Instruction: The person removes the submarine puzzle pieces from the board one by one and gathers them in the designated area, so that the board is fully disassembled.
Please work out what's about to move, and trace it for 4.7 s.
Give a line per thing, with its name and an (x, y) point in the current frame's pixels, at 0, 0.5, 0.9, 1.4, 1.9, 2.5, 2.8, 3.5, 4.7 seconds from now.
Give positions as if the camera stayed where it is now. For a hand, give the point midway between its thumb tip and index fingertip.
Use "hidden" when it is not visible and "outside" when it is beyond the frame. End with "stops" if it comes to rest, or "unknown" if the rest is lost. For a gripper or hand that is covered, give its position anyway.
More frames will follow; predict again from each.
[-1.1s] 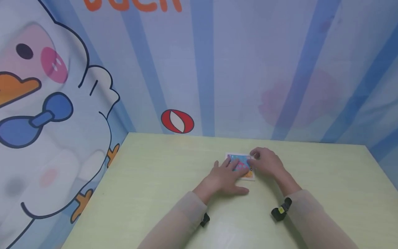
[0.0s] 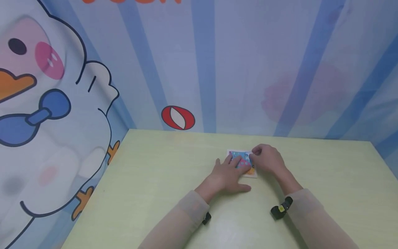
blue corner puzzle piece with pink spot: (249, 154) (249, 154) (250, 153) (261, 154) (275, 156) (293, 158) stops
right hand: (248, 151) (248, 149) (249, 148) (258, 148) (272, 149) (288, 151) (290, 152) (286, 150) (245, 153)

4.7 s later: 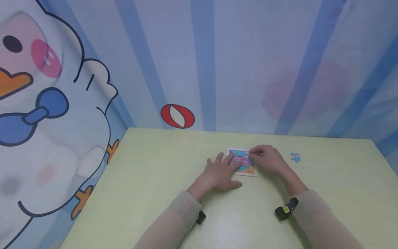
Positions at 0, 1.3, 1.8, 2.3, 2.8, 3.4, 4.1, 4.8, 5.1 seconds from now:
blue edge puzzle piece: (242, 153) (242, 153) (241, 152) (249, 151) (272, 154) (284, 153) (280, 154) stops
right hand: (245, 152) (244, 152) (243, 151) (250, 149) (271, 150) (283, 150) (281, 151) (272, 152) (261, 152)

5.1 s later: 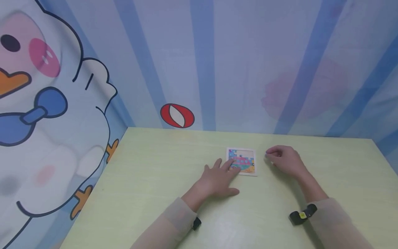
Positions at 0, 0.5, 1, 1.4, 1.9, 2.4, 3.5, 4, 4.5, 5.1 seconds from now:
blue and purple corner puzzle piece: (233, 153) (233, 153) (233, 153) (233, 153) (233, 152) (234, 152) (263, 153) stops
right hand: (261, 152) (242, 152) (233, 153) (233, 153) (233, 153) (234, 152) (260, 153) (263, 149) (269, 148) (253, 157)

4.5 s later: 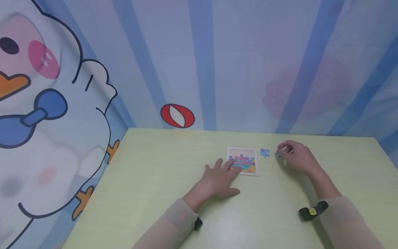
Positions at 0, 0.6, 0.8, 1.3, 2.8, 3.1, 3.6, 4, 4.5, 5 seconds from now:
pink, blue and yellow puzzle piece: (251, 161) (251, 161) (251, 161) (250, 160) (251, 160) (254, 160) (272, 160) (286, 162) (299, 166) (297, 167)
right hand: (270, 147) (254, 156) (250, 158) (248, 160) (250, 155) (254, 155) (270, 155) (282, 157) (293, 160) (293, 161)

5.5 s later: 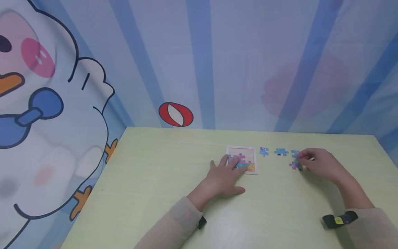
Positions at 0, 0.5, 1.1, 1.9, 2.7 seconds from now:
right hand: (288, 157) (276, 156) (253, 156) (240, 156) (240, 153)

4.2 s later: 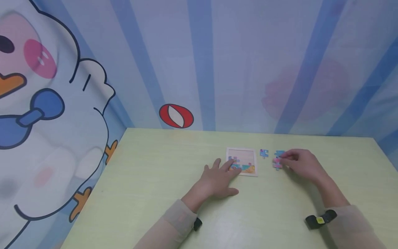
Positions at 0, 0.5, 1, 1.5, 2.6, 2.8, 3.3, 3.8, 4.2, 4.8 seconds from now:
pink and blue edge puzzle piece: (233, 159) (233, 159) (233, 159) (233, 159) (233, 159) (233, 159) (232, 160) (233, 159) (234, 159) (253, 158)

